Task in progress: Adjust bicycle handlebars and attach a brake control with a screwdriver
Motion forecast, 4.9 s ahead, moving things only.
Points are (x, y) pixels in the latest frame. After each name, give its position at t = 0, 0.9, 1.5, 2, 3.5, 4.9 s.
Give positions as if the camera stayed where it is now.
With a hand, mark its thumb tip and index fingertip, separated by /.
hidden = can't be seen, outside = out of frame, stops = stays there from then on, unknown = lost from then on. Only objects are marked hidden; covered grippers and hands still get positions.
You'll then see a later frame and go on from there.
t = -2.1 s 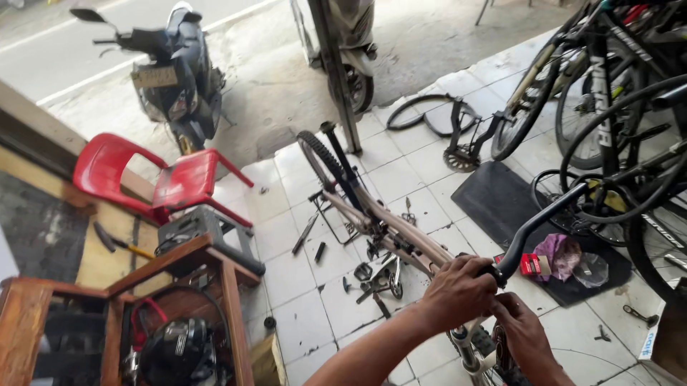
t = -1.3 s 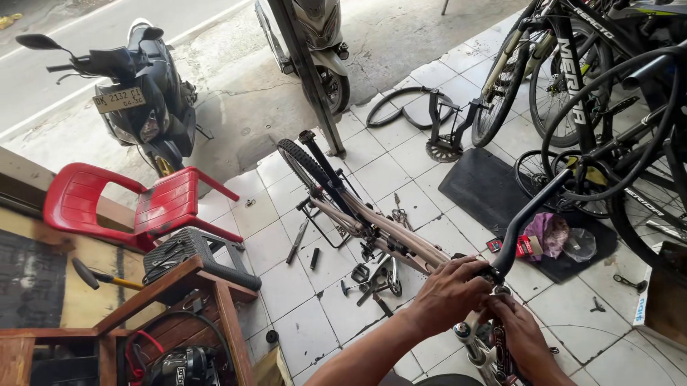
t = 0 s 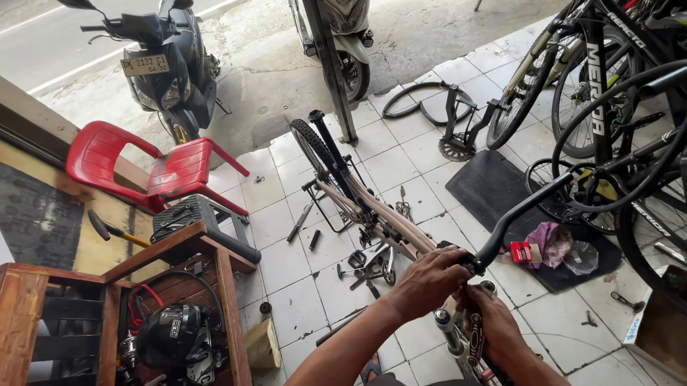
black bicycle handlebar: (468, 265) (460, 269) stops
folding multi-tool screwdriver: (474, 332) (495, 297) (493, 292) (498, 296) (498, 368) (497, 335)
left hand: (461, 280)/(466, 275) (446, 296)/(436, 278) (451, 290)/(438, 273) (446, 287)/(435, 270) (445, 290)/(438, 273) (441, 289)/(441, 267)
right hand: (470, 287)/(460, 295) (483, 249)/(482, 250) (476, 248)/(478, 253) (477, 250)/(475, 251) (489, 334)/(479, 336) (470, 307)/(472, 300)

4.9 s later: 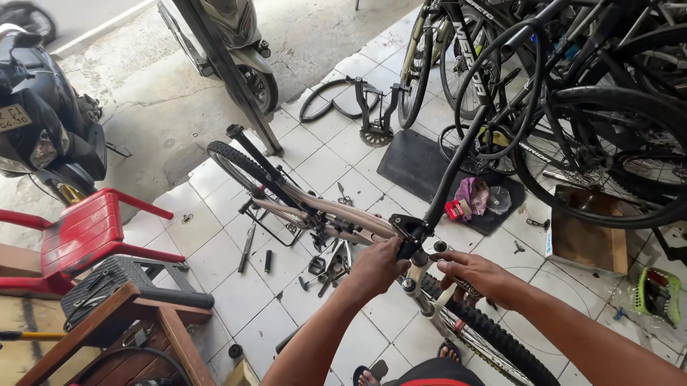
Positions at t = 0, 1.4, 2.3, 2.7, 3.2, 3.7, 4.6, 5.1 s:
folding multi-tool screwdriver: (465, 284) (458, 280) hidden hidden hidden (456, 275) (454, 268) (458, 263)
left hand: (407, 263)/(400, 243) (407, 266)/(400, 254) (405, 265)/(398, 245) (404, 265)/(398, 246) (405, 266)/(397, 247) (406, 268)/(401, 259) (406, 266)/(395, 247) (405, 266)/(394, 249)
right hand: (437, 269)/(436, 263) (439, 262)/(433, 269) (410, 245)/(417, 245) (412, 245)/(419, 244) (410, 243)/(417, 244) (434, 258)/(441, 275) (447, 270)/(433, 263) (449, 265)/(433, 254)

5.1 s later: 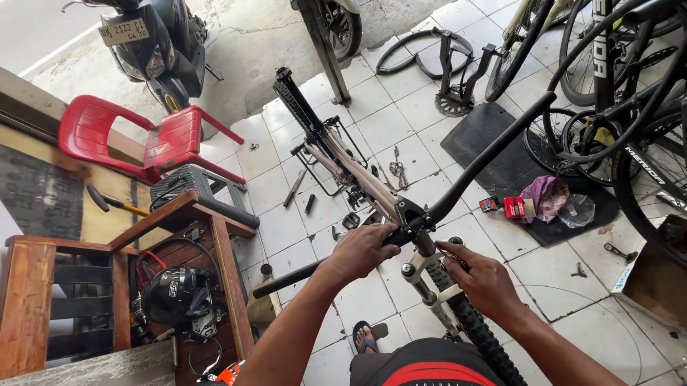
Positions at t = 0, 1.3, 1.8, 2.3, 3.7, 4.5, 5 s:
folding multi-tool screwdriver: (459, 263) (438, 272) (455, 285) (459, 285) (455, 285) (445, 263) (442, 261)
left hand: (399, 248)/(398, 228) (405, 250)/(403, 243) (409, 248)/(404, 241) stops
right hand: (447, 261)/(438, 245) (422, 268)/(432, 261) (433, 266)/(434, 261) (437, 259)/(441, 270) (437, 262)/(434, 259) (427, 258)/(428, 250) (424, 261)/(427, 250)

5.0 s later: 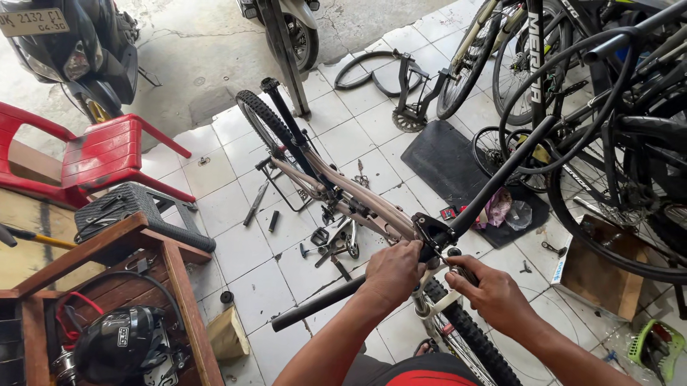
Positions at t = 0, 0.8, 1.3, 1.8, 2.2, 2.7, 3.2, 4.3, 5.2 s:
right hand: (450, 276)/(446, 265) (452, 275)/(454, 271) (444, 276)/(447, 272) (453, 272)/(451, 270) (455, 271)/(457, 265) (457, 259)/(458, 268) (464, 260)/(466, 267) (457, 267)/(453, 270) (437, 277)/(449, 267)

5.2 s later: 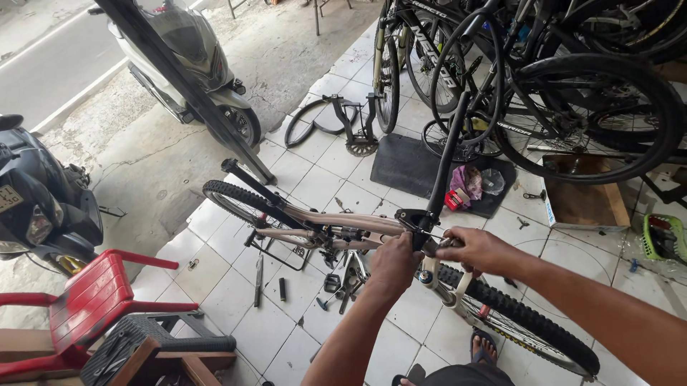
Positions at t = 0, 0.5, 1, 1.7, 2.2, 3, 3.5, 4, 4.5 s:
folding multi-tool screwdriver: (455, 247) (462, 252) (460, 248) (450, 249) (456, 250) (471, 255) (471, 256) (476, 256) (469, 253)
right hand: (436, 255)/(444, 245) (444, 236)/(448, 241) (447, 245)/(453, 253) (448, 251)/(452, 246) (446, 264)/(449, 248) (455, 257)/(466, 254) (454, 259)/(451, 255) (451, 249)/(442, 256) (453, 237)/(449, 247)

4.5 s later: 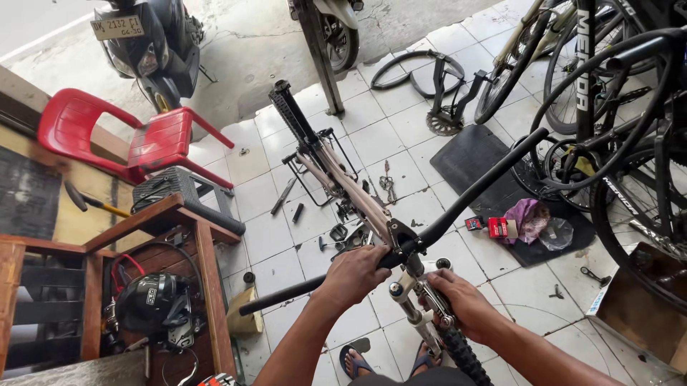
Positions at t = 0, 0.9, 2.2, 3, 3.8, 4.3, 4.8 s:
folding multi-tool screwdriver: (435, 299) (436, 300) (437, 302) (452, 292) (455, 286) (463, 285) (458, 293)
left hand: (389, 270)/(389, 249) (394, 269)/(393, 249) (394, 269)/(393, 249) (392, 268)/(393, 251) (396, 269)/(395, 249) (398, 272)/(390, 261) (391, 271)/(387, 263)
right hand: (429, 275)/(422, 281) (420, 282)/(416, 283) (426, 275)/(410, 281) (443, 269)/(430, 269) (438, 282)/(441, 271) (456, 259)/(456, 271) (458, 267)/(455, 292)

